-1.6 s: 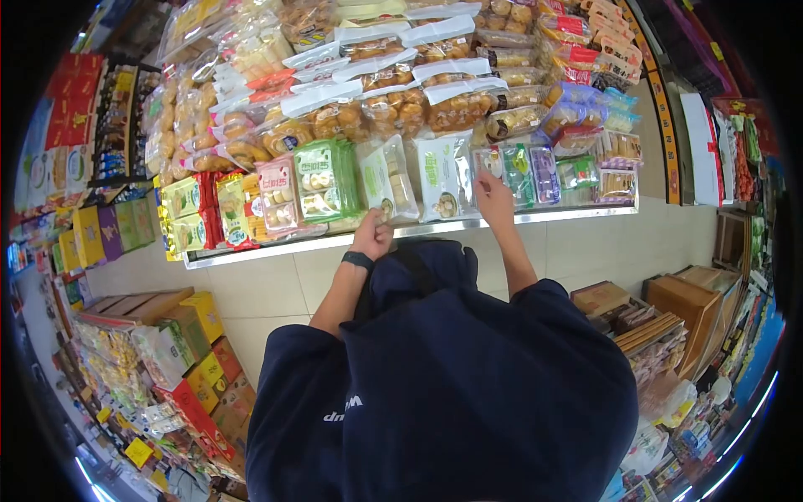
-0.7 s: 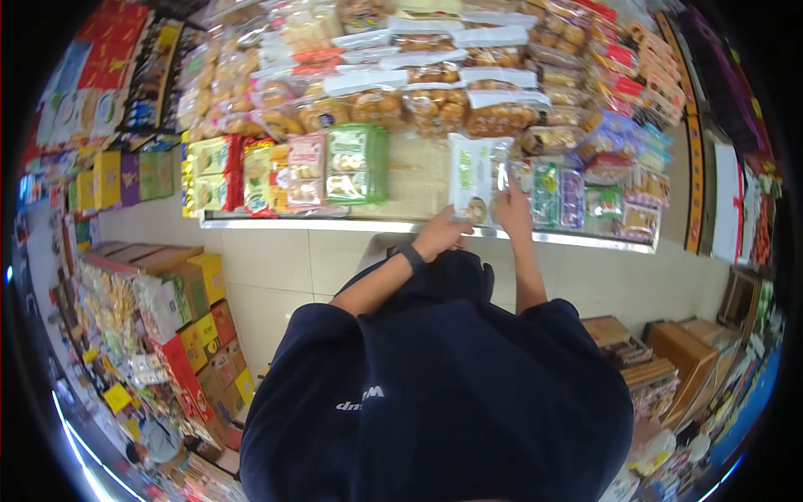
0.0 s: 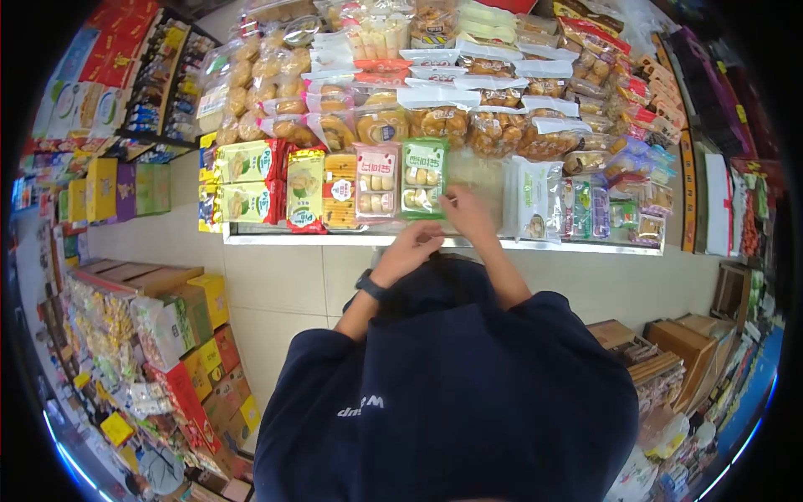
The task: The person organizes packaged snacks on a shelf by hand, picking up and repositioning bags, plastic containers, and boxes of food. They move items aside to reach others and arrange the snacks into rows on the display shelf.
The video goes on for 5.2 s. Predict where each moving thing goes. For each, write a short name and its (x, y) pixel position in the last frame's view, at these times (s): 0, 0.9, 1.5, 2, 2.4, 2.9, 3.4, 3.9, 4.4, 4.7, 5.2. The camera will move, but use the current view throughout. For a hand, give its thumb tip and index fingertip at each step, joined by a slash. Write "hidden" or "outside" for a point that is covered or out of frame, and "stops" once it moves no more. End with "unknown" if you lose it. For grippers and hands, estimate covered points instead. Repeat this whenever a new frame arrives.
green pastry pack: (423, 178) (484, 198) (487, 196) (492, 190) hidden hidden hidden hidden hidden hidden hidden
green pastry pack: hidden (426, 181) (426, 181) (457, 187) (488, 200) (488, 200) hidden hidden hidden hidden hidden
green pastry pack: hidden hidden hidden (425, 184) (425, 184) (428, 183) (489, 199) (490, 201) (490, 201) hidden hidden
green pastry pack: hidden hidden hidden hidden hidden hidden (427, 184) (426, 183) (438, 182) (493, 202) (491, 203)
left hand: (440, 241)/(439, 228) (350, 214)/(354, 208) (370, 202)/(354, 186) (368, 209)/(348, 189) (370, 214)/(352, 193) (369, 215)/(350, 195) (371, 217)/(357, 196) (370, 216)/(354, 196) (355, 217)/(336, 199) (425, 216)/(413, 187) (471, 190)/(494, 204)
right hand: (444, 199)/(448, 195) (496, 213)/(499, 210) (468, 204)/(477, 193) (476, 194)/(477, 198) (496, 210)/(505, 201) (444, 190)/(447, 194) (501, 217)/(506, 214) (437, 200)/(446, 196) (457, 202)/(457, 204) (503, 220)/(504, 225) (501, 228)/(512, 221)

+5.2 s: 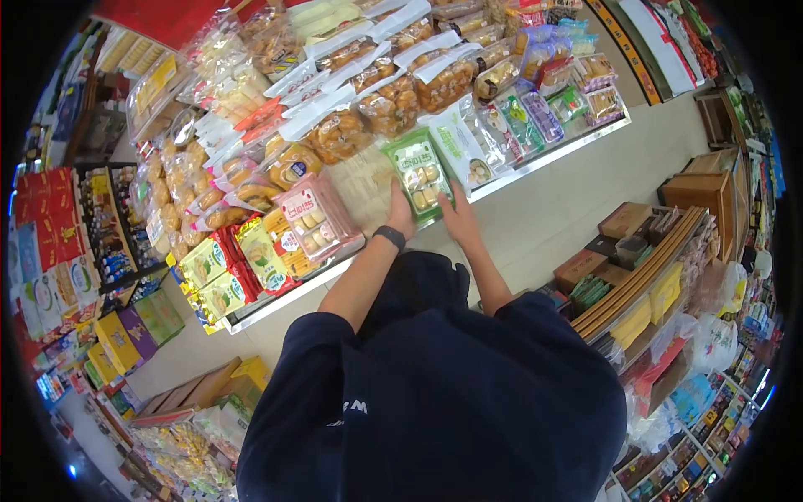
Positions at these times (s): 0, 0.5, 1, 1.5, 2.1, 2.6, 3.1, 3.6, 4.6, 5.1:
pink pastry pack: (309, 220) (309, 220) (309, 220) (300, 220) (371, 189) (361, 191) (361, 191) hidden hidden hidden
pink pastry pack: hidden hidden hidden hidden (313, 220) (312, 216) (350, 194) (380, 193) (381, 193) hidden
pink pastry pack: hidden hidden hidden hidden hidden hidden (315, 220) (315, 220) (317, 213) (358, 196)
left hand: (395, 176)/(426, 174) (406, 164)/(432, 162) (391, 168)/(397, 166) (296, 223)/(289, 220) (374, 183)/(367, 189) (316, 215)/(295, 212) (353, 206)/(329, 200) (368, 202)/(358, 199) (338, 214)/(324, 215) (381, 206)/(370, 197)
right hand: (442, 194)/(452, 179) (436, 228)/(437, 219) (382, 232)/(379, 224) (324, 227)/(323, 214) (378, 207)/(398, 184) (336, 216)/(337, 204) (358, 212)/(368, 183) (373, 211)/(378, 186) (345, 216)/(347, 201) (380, 223)/(384, 192)

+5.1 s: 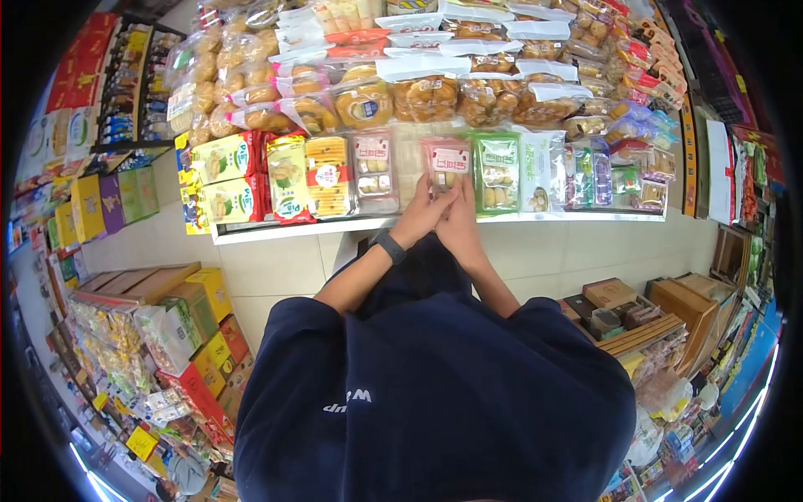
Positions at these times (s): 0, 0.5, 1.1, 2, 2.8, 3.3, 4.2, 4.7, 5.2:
pink pastry pack: (374, 171) (372, 166) (420, 173) (451, 174) stops
clear box of golden biscuits: (329, 177) (329, 177) (329, 177) (329, 177) (326, 177) (330, 176) (387, 166) (386, 170) hidden
clear box of pale biscuits: hidden hidden hidden hidden hidden (344, 176) (344, 176) (340, 173) (394, 164)
left hand: (453, 190)/(436, 173) (371, 186)/(371, 192) (408, 172)/(413, 162) (440, 163)/(440, 168) (253, 232)/(267, 234) (209, 237)/(230, 237) (222, 231)/(231, 238) (211, 238)/(229, 239) unknown
right hand: (437, 203)/(455, 176) (385, 171)/(388, 173) (446, 185)/(448, 188) (462, 167)/(485, 145) (322, 196)/(361, 172) (322, 204)/(357, 174) (363, 193)/(388, 170) (314, 193)/(341, 158) (369, 184)/(400, 152)

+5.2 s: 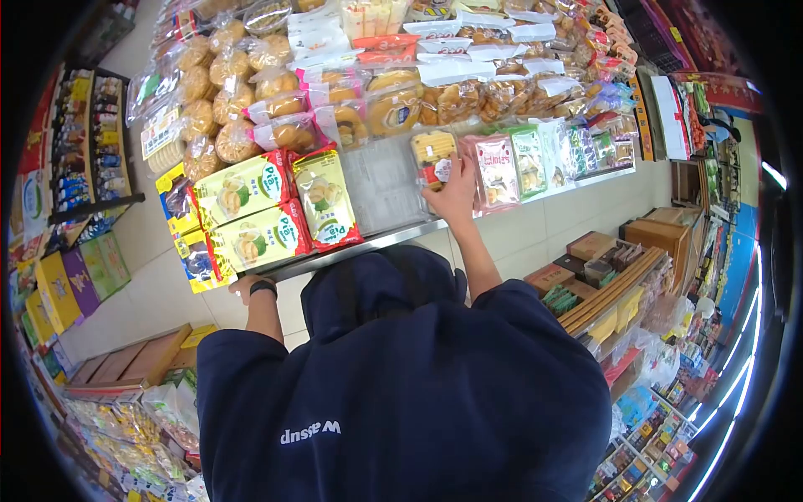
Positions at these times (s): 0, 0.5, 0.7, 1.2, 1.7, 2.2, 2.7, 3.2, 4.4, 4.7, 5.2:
yellow Pia cake pack: (325, 197) (325, 197) (325, 197) (337, 198) (394, 182) (388, 179) (398, 178) (378, 189) stops
yellow Pia cake pack: (257, 242) (257, 242) (257, 242) (257, 242) (257, 242) (257, 242) (257, 242) (254, 241) (402, 190) (400, 180) (379, 183)
right hand: (426, 189)/(455, 153) (426, 188)/(450, 159) (390, 194)/(403, 170) (355, 195)/(360, 193) (419, 189)/(420, 188) (370, 196)/(371, 171) (370, 167)/(370, 156) (297, 214)/(307, 210) (443, 224)/(440, 224) (427, 218)/(426, 218) (399, 239)/(402, 249)

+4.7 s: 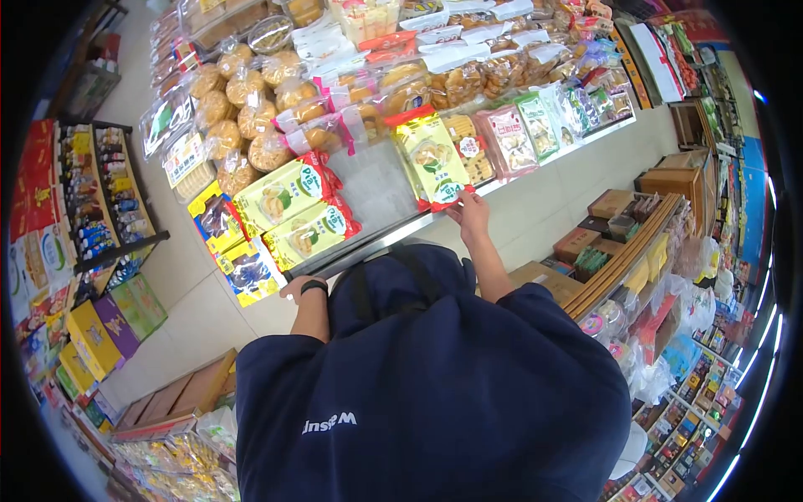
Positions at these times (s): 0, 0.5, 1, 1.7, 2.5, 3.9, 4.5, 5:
yellow Pia cake pack: (310, 233) (310, 233) (311, 233) (416, 201) (439, 153) stops
yellow Pia cake pack: (284, 195) (284, 195) (284, 195) (284, 195) (284, 195) (386, 184) (374, 185) (374, 185)
yellow Pia cake pack: hidden hidden hidden hidden hidden (300, 194) (298, 192) (315, 205)
right hand: (459, 191)/(458, 192) (439, 213)/(442, 224) (329, 221)/(333, 210) (461, 216)/(454, 211) (438, 214)/(455, 227) (408, 221)/(408, 221) (325, 216)/(310, 182) (320, 232)/(309, 189)

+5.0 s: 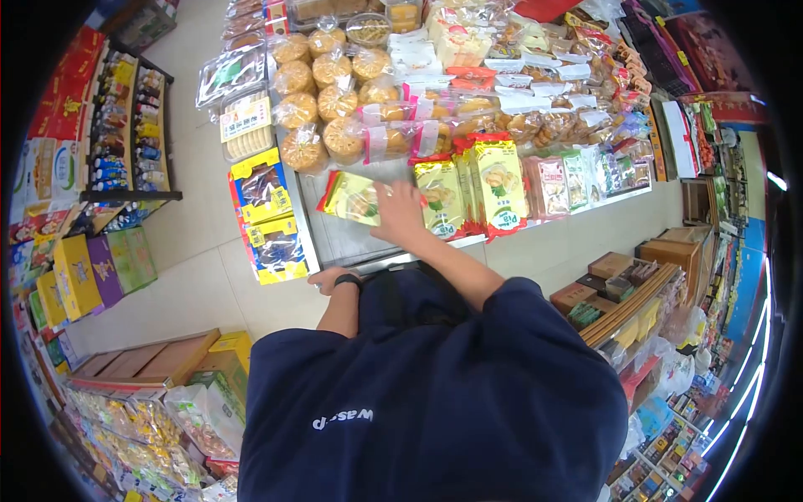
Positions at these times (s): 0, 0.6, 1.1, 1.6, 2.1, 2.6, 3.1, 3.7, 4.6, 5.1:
yellow Pia cake pack: (485, 187) (485, 187) (485, 187) (485, 187) (485, 187) (485, 187) (488, 189) (488, 184) (329, 229) (325, 227)
yellow Pia cake pack: (499, 184) (499, 184) (499, 184) (498, 176) (346, 224) (325, 220) (327, 223) (326, 223) hidden hidden
yellow Pia cake pack: (365, 202) (444, 191) (444, 190) (447, 200) stops
left hand: (309, 281)/(328, 280) (308, 283)/(328, 281) (310, 278)/(326, 284) (308, 279)/(323, 275) (315, 250)/(301, 246) (325, 236)/(309, 221) (332, 240)/(309, 220) (330, 241)/(306, 222) (307, 240)/(298, 221) (313, 237)/(303, 220)
right hand: (377, 227)/(379, 183) (431, 221)/(466, 198) (432, 218)/(453, 192) (484, 199)/(519, 170) (353, 248)/(366, 201) (325, 238)/(332, 211) (458, 205)/(480, 189) (501, 187)/(505, 188) (353, 228)/(356, 227) (417, 210)/(440, 185)

